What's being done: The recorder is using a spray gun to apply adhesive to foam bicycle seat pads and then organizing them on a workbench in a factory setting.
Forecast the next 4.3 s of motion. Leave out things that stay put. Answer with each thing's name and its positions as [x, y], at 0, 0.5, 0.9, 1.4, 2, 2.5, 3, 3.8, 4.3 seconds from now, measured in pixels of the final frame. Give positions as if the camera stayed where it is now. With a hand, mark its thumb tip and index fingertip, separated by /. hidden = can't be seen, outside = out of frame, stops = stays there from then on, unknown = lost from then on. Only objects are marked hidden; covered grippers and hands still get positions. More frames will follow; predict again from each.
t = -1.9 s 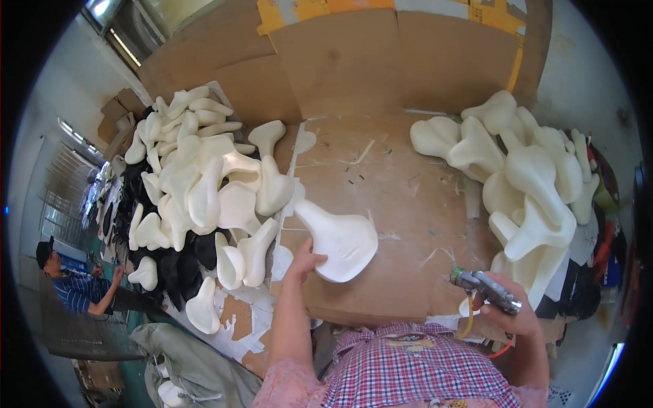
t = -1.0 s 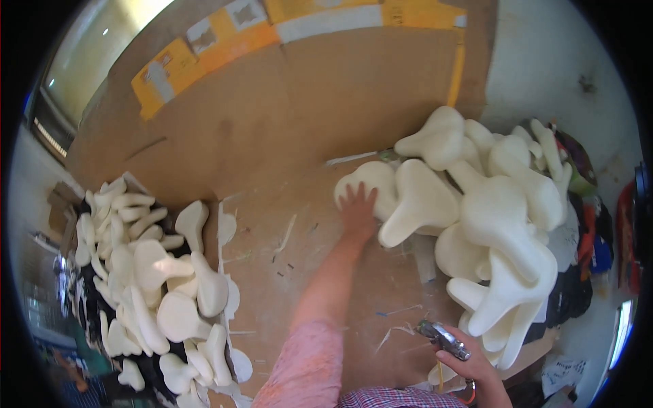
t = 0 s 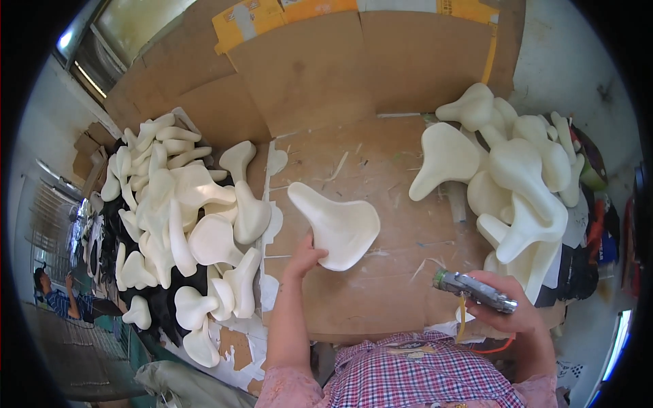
metal spray gun: [475, 291] [442, 279] [417, 275] [436, 274] [468, 273] [475, 307] [486, 339] [391, 350] [430, 363]
white foam seat pad: [342, 226] [279, 261] [193, 287] [213, 290] stops
white foam seat pad: [446, 158] [446, 158] [446, 158] [446, 158] [434, 164] [370, 246] [359, 257] [147, 298] hidden
left hand: [325, 253]/[322, 230] [278, 285]/[270, 267] [211, 297]/[197, 307] [186, 274]/[167, 280] [408, 197]/[399, 171] [344, 268]/[330, 258] [341, 279]/[332, 259] [174, 301]/[173, 301] [279, 278]/[279, 270]
right hand: [470, 312]/[466, 279] [442, 297]/[434, 266] [419, 292]/[412, 279] [430, 293]/[426, 268] [464, 287]/[462, 266] [471, 329]/[465, 297] [475, 360]/[478, 329] [391, 369]/[390, 355] [421, 380]/[423, 353]

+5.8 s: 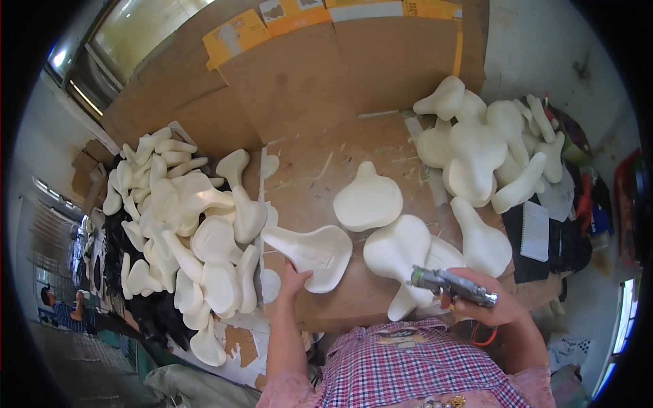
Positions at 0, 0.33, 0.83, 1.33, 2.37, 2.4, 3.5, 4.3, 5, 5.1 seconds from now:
metal spray gun: [454, 286] [420, 297] [470, 263] [484, 266] [480, 267] [482, 266] [475, 296] [521, 293] [488, 286] [493, 289]
white foam seat pad: [316, 253] [306, 252] [171, 207] hidden hidden hidden hidden hidden hidden hidden
white foam seat pad: [398, 250] [398, 250] [398, 250] [398, 250] [355, 217] [352, 220] [215, 156] stops
white foam seat pad: [439, 263] [439, 263] [439, 263] [439, 263] [439, 263] [439, 263] [340, 194] hidden hidden hidden
white foam seat pad: [483, 243] [483, 243] [483, 243] [483, 243] [483, 243] [483, 243] [483, 243] [489, 252] [367, 206] [369, 212]
left hand: [311, 272]/[297, 250] [296, 269]/[287, 248] [286, 221]/[295, 217] [337, 214]/[325, 203] [326, 222]/[342, 223] [324, 223]/[340, 225] [305, 214]/[290, 201] [451, 250]/[472, 237] [350, 216]/[352, 208] [353, 226]/[353, 222]
right hand: [455, 306]/[446, 271] [418, 324]/[406, 289] [462, 290]/[462, 251] [480, 287]/[480, 252] [469, 294]/[470, 258] [469, 292]/[472, 255] [466, 320]/[464, 285] [512, 311]/[518, 283] [480, 310]/[480, 274] [484, 313]/[486, 277]

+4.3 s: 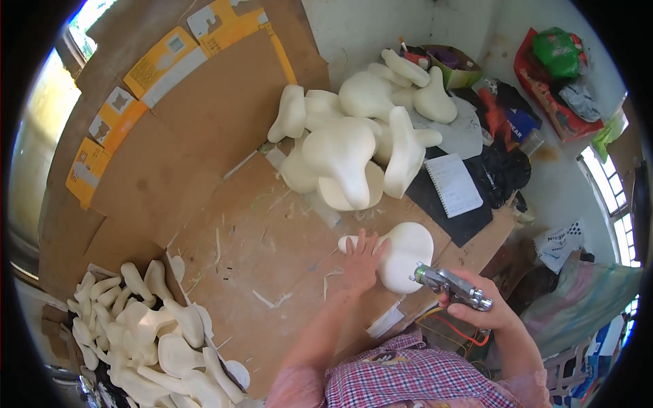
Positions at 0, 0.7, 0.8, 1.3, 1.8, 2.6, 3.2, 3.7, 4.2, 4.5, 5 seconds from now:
metal spray gun: [453, 287] [405, 306] [410, 310] [422, 349] [451, 290] [455, 240] [463, 222] [414, 210] [429, 127] [361, 147] [318, 227]
white foam seat pad: [400, 255] [260, 276] [267, 278] [242, 274] [116, 345] hidden hidden hidden hidden hidden hidden
white foam seat pad: [342, 153] [342, 153] [342, 153] [342, 153] [342, 153] [87, 305] hidden hidden hidden hidden hidden
white foam seat pad: [345, 191] [345, 191] [345, 191] [345, 191] [345, 191] [345, 191] [285, 235] [128, 320] hidden hidden hidden
white foam seat pad: [289, 113] [289, 113] [289, 113] [289, 113] [289, 113] [289, 113] [289, 113] [289, 113] [299, 111] [268, 148] [295, 266]
white foam seat pad: [402, 153] [402, 153] [402, 153] [402, 153] [402, 153] [402, 153] [402, 153] [402, 153] [399, 161] [375, 175] [323, 147]
white foam seat pad: hidden [344, 138] [344, 138] [344, 138] [344, 138] [344, 138] [344, 138] [344, 138] [344, 138] [321, 140] [319, 145]
left hand: [370, 260]/[383, 237] [259, 284]/[259, 273] [269, 289]/[269, 282] [247, 285]/[243, 280] [245, 275]/[239, 271] [214, 238]/[212, 231] [280, 267]/[257, 255] [179, 314]/[168, 318] [298, 115]/[273, 103] [270, 160]/[243, 149] [280, 297]/[268, 286]
right hand: [450, 311]/[445, 276] [408, 333]/[390, 299] [413, 337]/[395, 302] [423, 369]/[403, 342] [453, 317]/[441, 274] [457, 264]/[443, 231] [468, 252]/[449, 213] [417, 230]/[406, 200] [416, 133]/[423, 120] [367, 157]/[364, 137] [319, 242]/[306, 218]

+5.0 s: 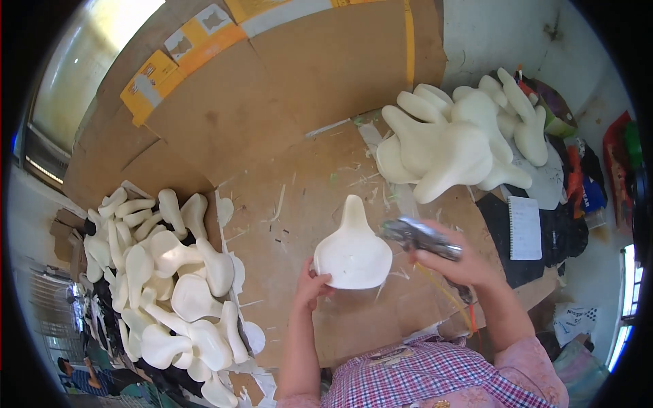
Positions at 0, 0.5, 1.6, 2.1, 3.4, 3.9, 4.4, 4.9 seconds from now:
metal spray gun: [421, 239] [470, 309] [508, 283] [519, 195] [409, 202] [439, 330] [481, 285] [463, 263]
white foam seat pad: [353, 253] [309, 241] hidden hidden hidden hidden hidden hidden
white foam seat pad: [456, 160] [456, 160] [350, 235] [119, 211] hidden hidden hidden hidden
white foam seat pad: [394, 162] [394, 162] [394, 162] [394, 162] [232, 275] [278, 275] [110, 221] [123, 225]
white foam seat pad: [418, 108] [418, 108] [418, 108] [418, 108] [418, 108] [418, 108] [418, 108] [303, 183]
left hand: [328, 281]/[318, 263] [292, 274]/[269, 262] [318, 252]/[319, 241] [234, 212]/[226, 207] [231, 300]/[214, 285] [270, 283]/[261, 273] [245, 218]/[230, 208] [294, 218]/[268, 201]
right hand: [419, 256]/[410, 224] [466, 334]/[457, 296] [504, 312]/[499, 272] [507, 206]/[506, 186] [405, 223]/[394, 200] [434, 356]/[425, 319] [472, 315]/[469, 271] [457, 291]/[454, 253]

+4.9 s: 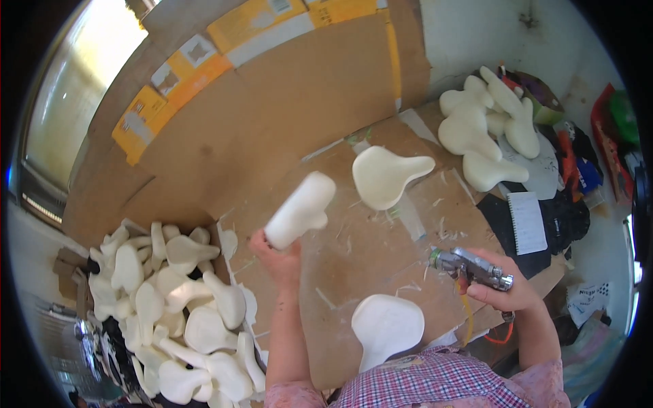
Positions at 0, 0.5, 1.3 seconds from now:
metal spray gun: [472, 268] [496, 298] [504, 262]
white foam seat pad: [302, 209] [345, 256] hidden
left hand: [298, 244]/[269, 230] [330, 279]/[317, 271] [338, 163]/[325, 149]
right hand: [470, 296]/[462, 260] [488, 331]/[485, 286] [502, 286]/[495, 254]

